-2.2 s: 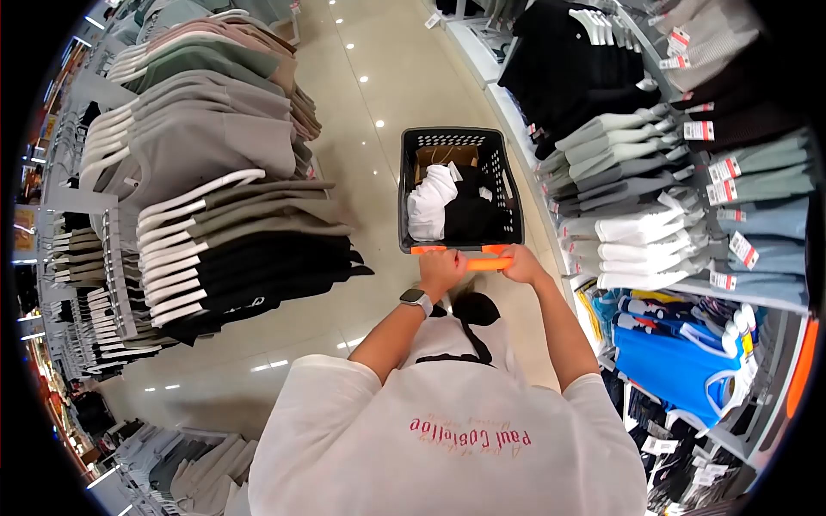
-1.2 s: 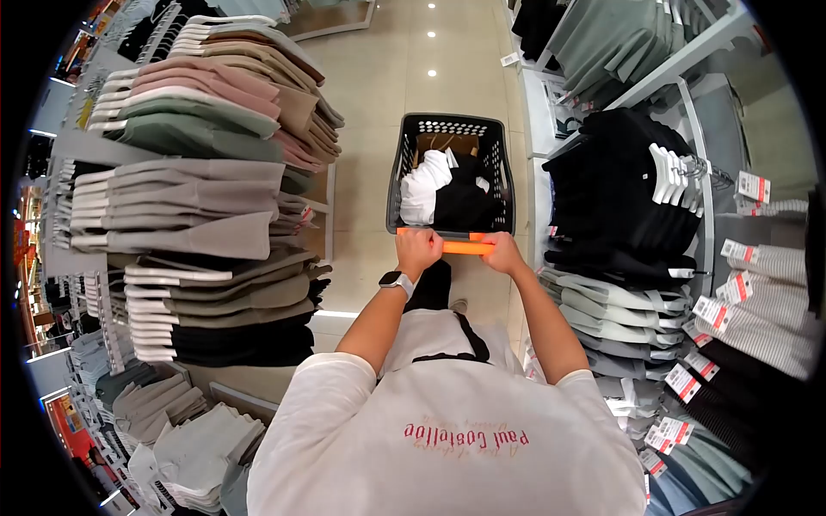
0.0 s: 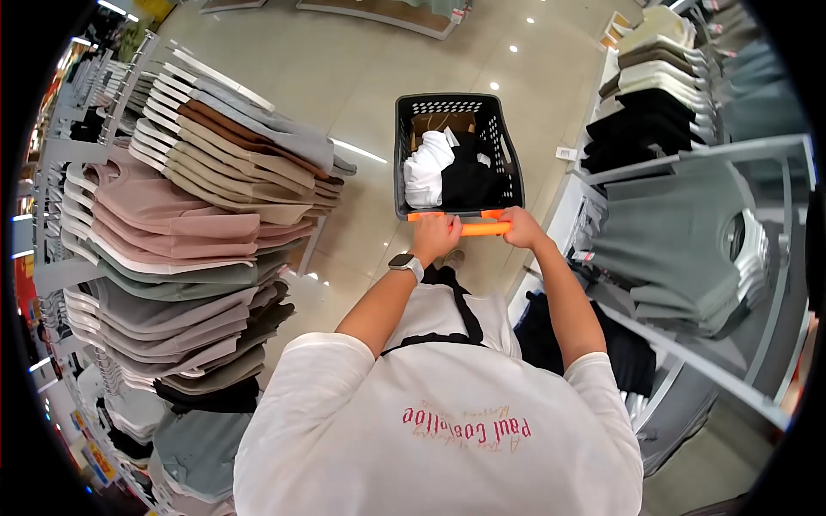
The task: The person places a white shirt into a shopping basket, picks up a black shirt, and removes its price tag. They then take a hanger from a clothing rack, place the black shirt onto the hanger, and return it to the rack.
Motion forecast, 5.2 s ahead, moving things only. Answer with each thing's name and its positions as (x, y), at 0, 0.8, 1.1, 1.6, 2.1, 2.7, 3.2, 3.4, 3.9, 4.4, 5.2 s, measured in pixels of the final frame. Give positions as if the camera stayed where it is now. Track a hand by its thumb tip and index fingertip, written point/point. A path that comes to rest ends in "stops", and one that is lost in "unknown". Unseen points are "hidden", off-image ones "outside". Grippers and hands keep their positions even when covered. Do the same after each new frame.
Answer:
black shopping basket with orange handle: (456, 157) (409, 61) (386, 39) (354, 16) (317, 6) (282, 1) (257, 3) (247, 5) (229, 10) (220, 10) (208, 9)
black shirt: (469, 178) (421, 59) (397, 32) (364, 1) outside outside outside outside outside (216, 1) (204, 2)
left hand: (459, 219)/(453, 227) (432, 86)/(430, 96) (407, 51)/(407, 60) (371, 13)/(373, 21) outside outside outside outside (227, 2)/(229, 4) (212, 7)/(213, 10) (203, 6)/(204, 7)
right hand: (507, 233)/(501, 228) (482, 88)/(474, 88) (454, 47)/(449, 49) (410, 5)/(408, 6) outside outside outside outside outside outside outside

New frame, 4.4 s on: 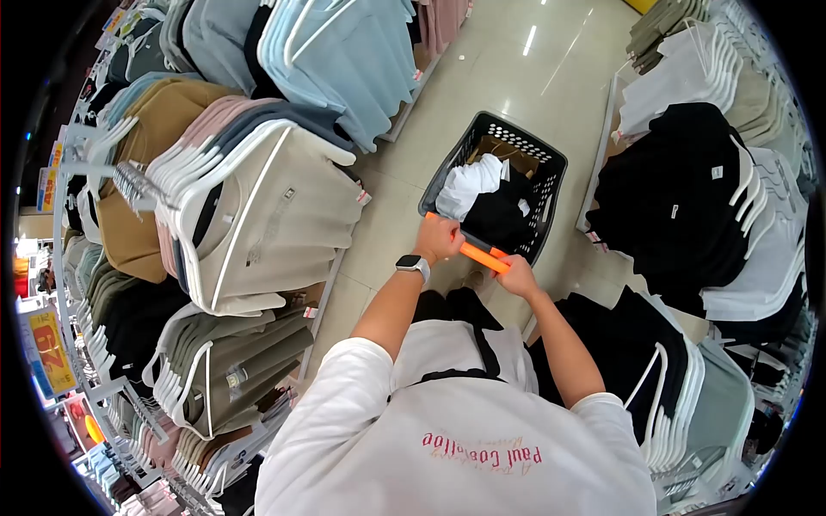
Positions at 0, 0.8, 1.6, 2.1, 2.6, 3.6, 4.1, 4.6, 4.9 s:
black shopping basket with orange handle: (496, 190) (540, 103) stops
black shirt: (499, 214) (551, 109) (548, 110) (565, 41) (544, 26) (457, 30) (463, 23) (451, 3) (450, 3)
left hand: (461, 233)/(455, 234) (523, 129)/(520, 130) (542, 118)/(536, 121) (557, 50)/(560, 64) (527, 41)/(533, 17) (493, 25)/(484, 23) (452, 10)/(467, 24) (334, 50)/(347, 42) (281, 78)/(295, 56)
right hand: (500, 275)/(493, 273) (557, 175)/(552, 168) (543, 126)/(543, 125) (567, 51)/(582, 57) (579, 24)/(577, 25) (468, 13)/(448, 20) (467, 3)/(462, 9) outside outside

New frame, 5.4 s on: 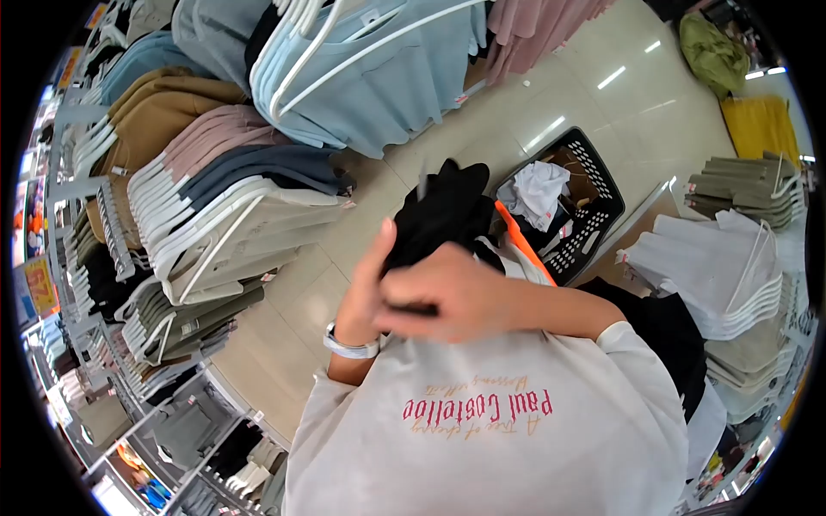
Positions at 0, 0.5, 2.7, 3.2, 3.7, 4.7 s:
black shirt: (441, 226) (404, 284) (507, 212) (564, 187) (497, 159) (390, 220)
left hand: (393, 223)/(445, 218) (378, 343)/(371, 318) (434, 240)/(429, 197) (457, 227)/(456, 200) (371, 138)/(367, 136) (474, 262)/(513, 236)
right hand: (387, 326)/(416, 308) (434, 208)/(433, 250) unknown

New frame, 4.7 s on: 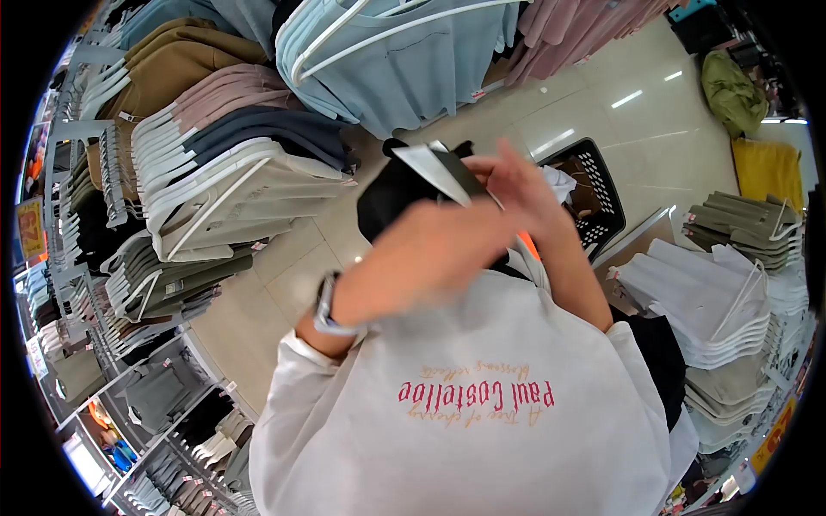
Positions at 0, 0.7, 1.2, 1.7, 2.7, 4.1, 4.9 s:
black shirt: (407, 193) (409, 210) (434, 188) (434, 179) (484, 184) (346, 163) (420, 93)
left hand: (489, 247)/(533, 225) (411, 258)/(434, 248) (436, 278)/(468, 274) (402, 227)/(425, 224) (378, 206)/(363, 195) (302, 208)/(277, 205) (358, 162)/(345, 160)
right hand: (503, 153)/(460, 166) (470, 260)/(441, 244) (455, 182)/(451, 162) (463, 190)/(452, 167) (573, 181)/(616, 164) (478, 133)/(506, 91) (535, 84)/(549, 47)

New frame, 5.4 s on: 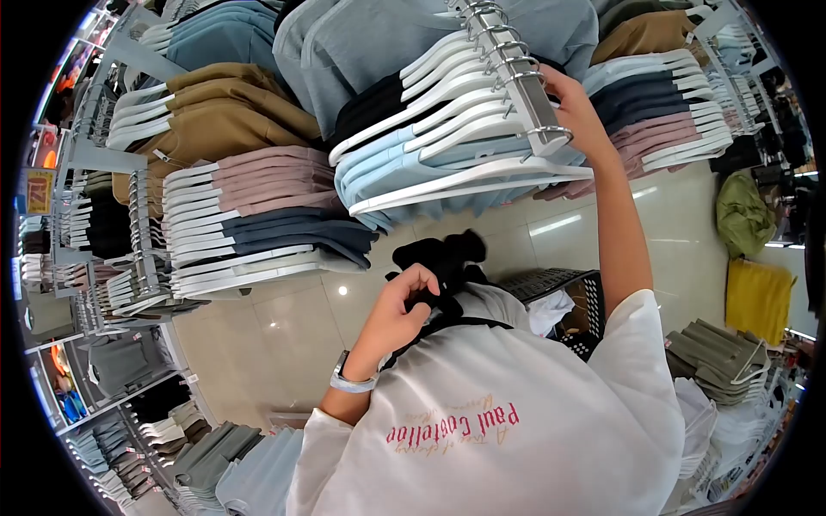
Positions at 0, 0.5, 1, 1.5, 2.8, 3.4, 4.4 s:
black shirt: (441, 266) (400, 254) (445, 277) (457, 281) (487, 274) (379, 314) (482, 299)
white hanger: (484, 75) (487, 77) (511, 74) (615, 114) (548, 294) (507, 282) (447, 278)
left hand: (422, 307)/(431, 294) (407, 299)/(416, 287) (420, 293)/(427, 283) (434, 285)/(447, 278) (468, 302)/(512, 282) (495, 291)/(482, 281) (392, 278)/(388, 267)
right hand: (533, 96)/(528, 82) (528, 88)/(527, 75) (522, 89)/(526, 92) (655, 143)/(663, 145) (543, 306)/(551, 284) (512, 308)/(530, 289) (598, 266)/(557, 273)

